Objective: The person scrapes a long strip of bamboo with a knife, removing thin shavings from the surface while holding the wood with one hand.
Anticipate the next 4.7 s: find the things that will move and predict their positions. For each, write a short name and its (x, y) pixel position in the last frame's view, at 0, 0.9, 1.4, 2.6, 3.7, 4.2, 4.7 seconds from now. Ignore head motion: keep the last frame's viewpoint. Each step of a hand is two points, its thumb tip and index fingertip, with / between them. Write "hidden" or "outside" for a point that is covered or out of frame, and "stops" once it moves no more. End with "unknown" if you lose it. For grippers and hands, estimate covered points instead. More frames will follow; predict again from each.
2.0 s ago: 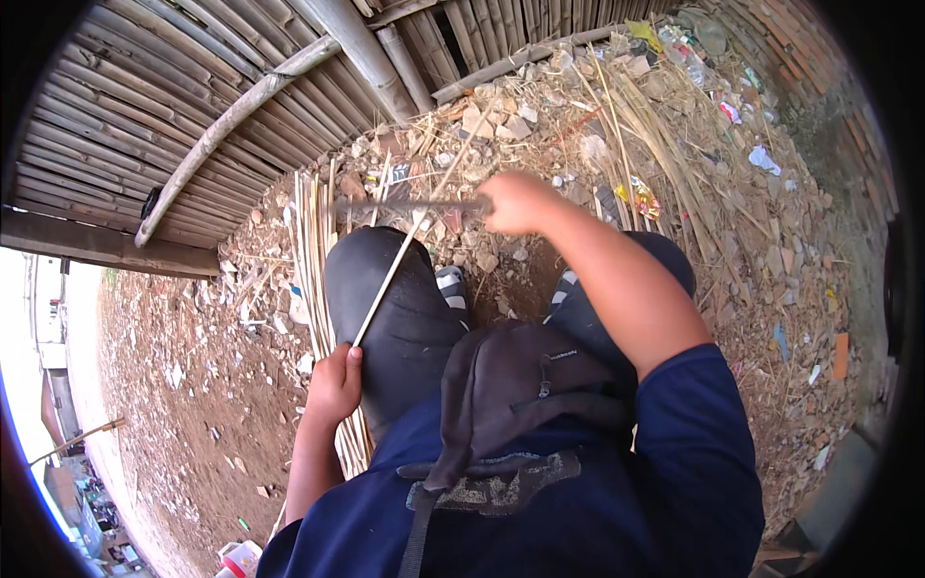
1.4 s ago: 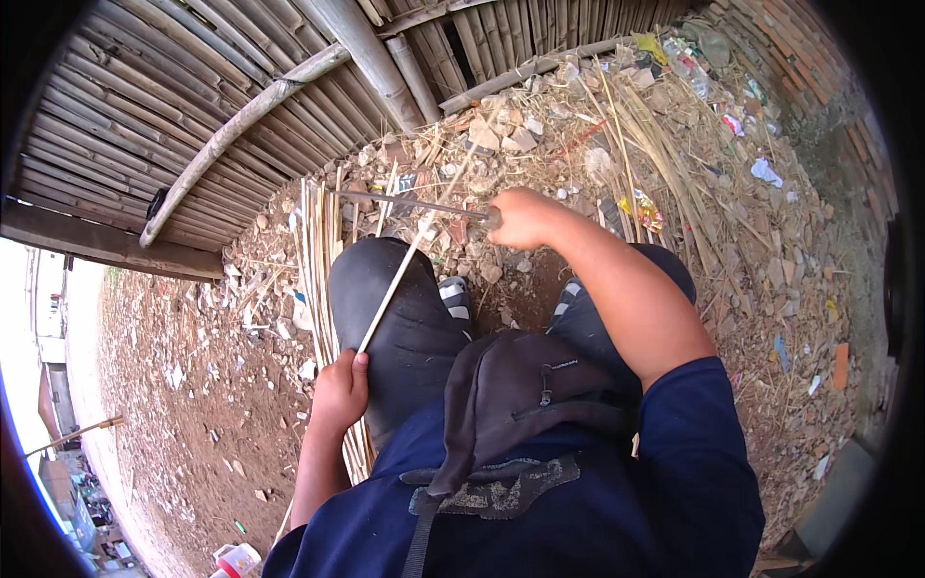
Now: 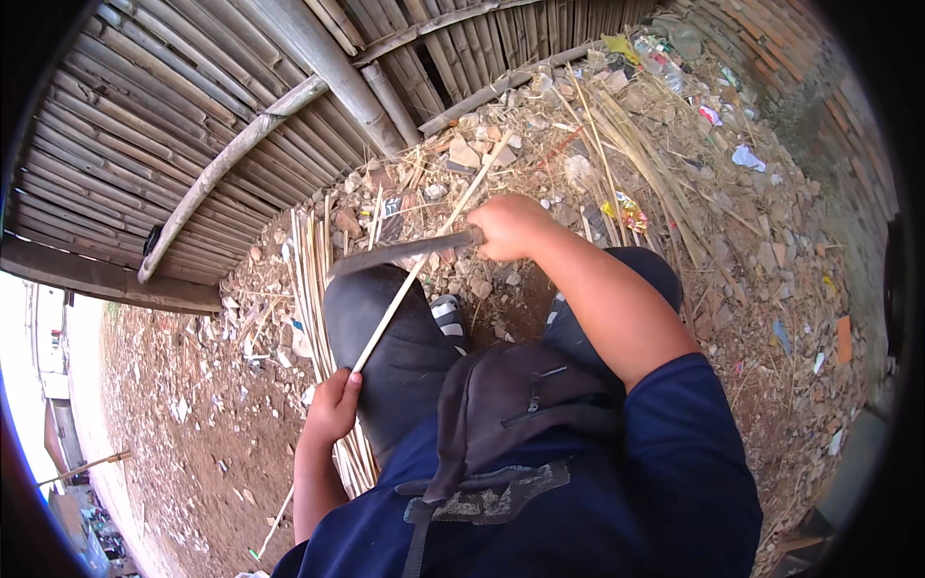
long knife with wooden handle: (412, 249) (413, 235) (412, 239) (442, 187) (435, 162) (419, 212) (441, 175)
long thin bamboo strip: (393, 305) (392, 302) (394, 300) (392, 299) (379, 283) (384, 310) (384, 311)
right hand: (495, 239)/(490, 233) (492, 243)/(490, 233) (490, 253)/(489, 243) (501, 221)/(504, 216) (490, 202)/(494, 177) (485, 237)/(488, 213) (492, 212)/(496, 207)

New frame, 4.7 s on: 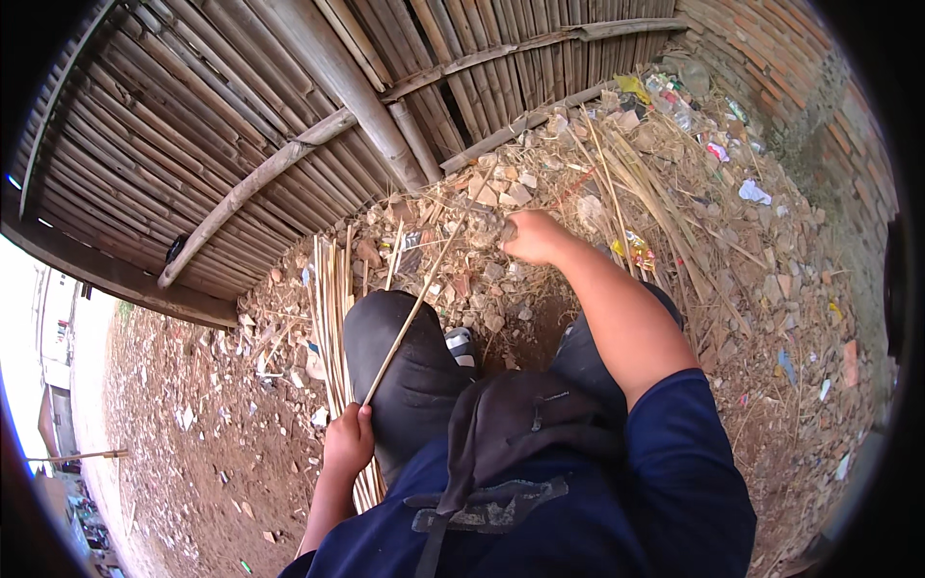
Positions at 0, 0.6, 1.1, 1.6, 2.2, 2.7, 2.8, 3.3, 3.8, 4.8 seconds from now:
long knife with wooden handle: (457, 212) (419, 284) (425, 286) (453, 246) (438, 247) (422, 268) (440, 252) (454, 240) (463, 212) (425, 265)
right hand: (504, 248)/(507, 244) (496, 283)/(497, 276) (498, 289)/(497, 280) (510, 277)/(510, 268) (498, 270)/(500, 261) (496, 276)/(497, 273) (501, 274)/(504, 269) (507, 274)/(509, 267) (511, 256)/(516, 249) (501, 271)/(503, 271)

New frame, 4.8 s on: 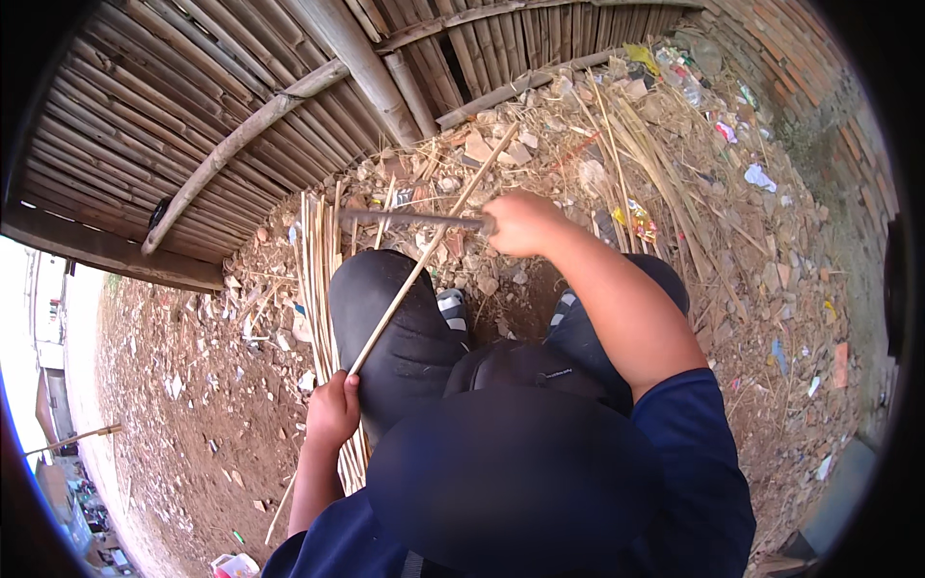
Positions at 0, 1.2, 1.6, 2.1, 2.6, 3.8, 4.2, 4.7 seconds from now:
long knife with wooden handle: (425, 220) (494, 133) (482, 148) (428, 216) (448, 204) (456, 182) (468, 159) (447, 177)
long thin bamboo strip: (393, 306) (398, 296) (398, 292) (400, 294) (405, 292) (400, 293) stops
right hand: (508, 231)/(509, 231) (540, 186)/(541, 184) (538, 196)/(538, 197) (512, 239)/(510, 220) (525, 218)/(533, 195) (532, 218)/(531, 212) (528, 205)/(533, 197) (517, 210)/(517, 202)

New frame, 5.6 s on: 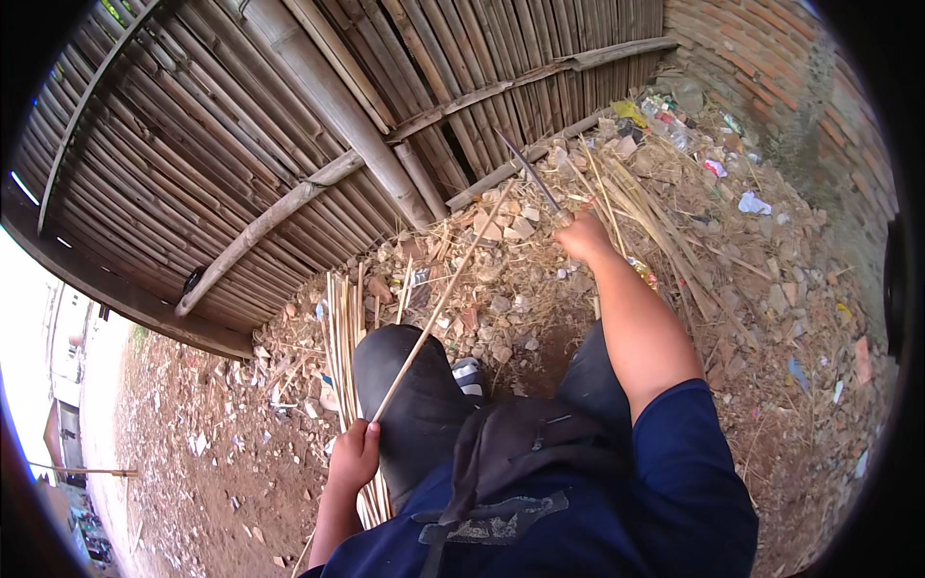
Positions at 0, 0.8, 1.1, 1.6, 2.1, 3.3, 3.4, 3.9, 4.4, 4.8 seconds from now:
long knife with wooden handle: (536, 181) (484, 179) (492, 177) (447, 256) (422, 322) (473, 242) (476, 243) (471, 238) (460, 244) (455, 261)
long thin bamboo strip: (410, 358) (338, 338) (404, 332) (408, 348) (422, 348) stops
left hand: (375, 425)/(371, 435) (364, 434)/(362, 422) (384, 417)/(365, 397) (375, 452)/(372, 453) (379, 442)/(382, 456) (382, 435)/(384, 450) stops
right hand: (553, 233)/(566, 229) (525, 237)/(535, 228) (527, 235)/(536, 228) (507, 286)/(509, 270) (489, 325)/(485, 309) (519, 278)/(523, 275) (517, 277)/(520, 274) (517, 272)/(519, 270) (515, 282)/(519, 279) (511, 291)/(513, 285)

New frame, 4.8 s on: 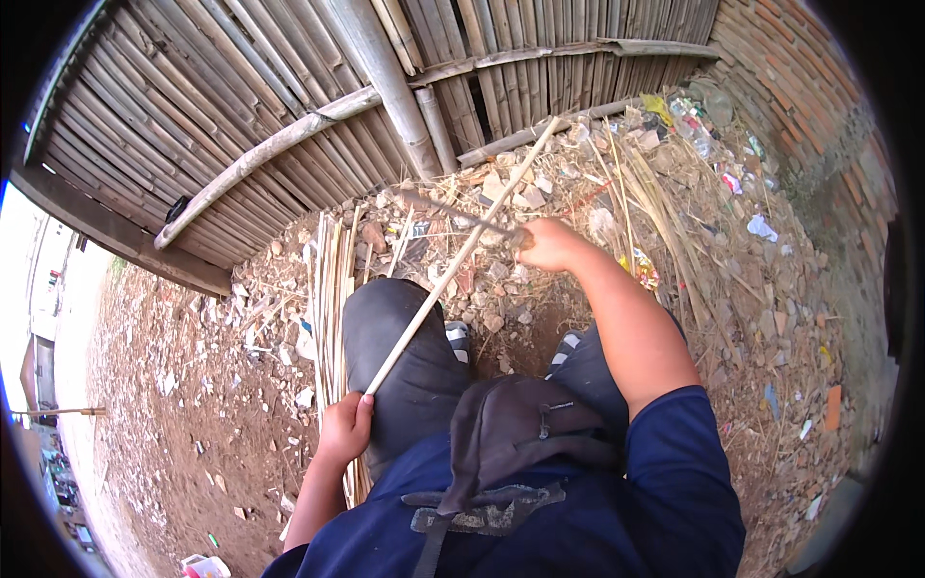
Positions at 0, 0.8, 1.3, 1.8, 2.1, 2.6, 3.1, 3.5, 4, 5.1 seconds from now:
long knife with wooden handle: (468, 218) (448, 259) (446, 259) (453, 251) (456, 231) (452, 240) (453, 240) (465, 217) (456, 232) (452, 245)

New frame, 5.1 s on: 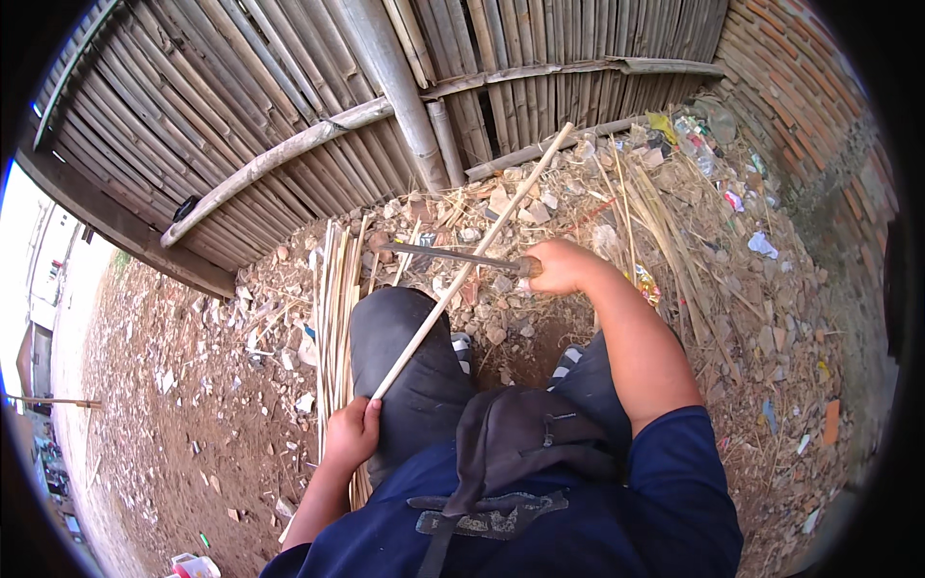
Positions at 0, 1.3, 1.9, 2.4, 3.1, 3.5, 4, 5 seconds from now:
long knife with wooden handle: (462, 256) (473, 236) (454, 270) (458, 269) (483, 238) (444, 294) (442, 290) (483, 224)
right hand: (531, 286)/(531, 273) (528, 281)/(533, 270) (523, 294)/(526, 282) (524, 293)/(530, 282) (533, 282)/(538, 271) (517, 305)/(519, 290) (517, 298)/(520, 285) (536, 269)/(541, 254)

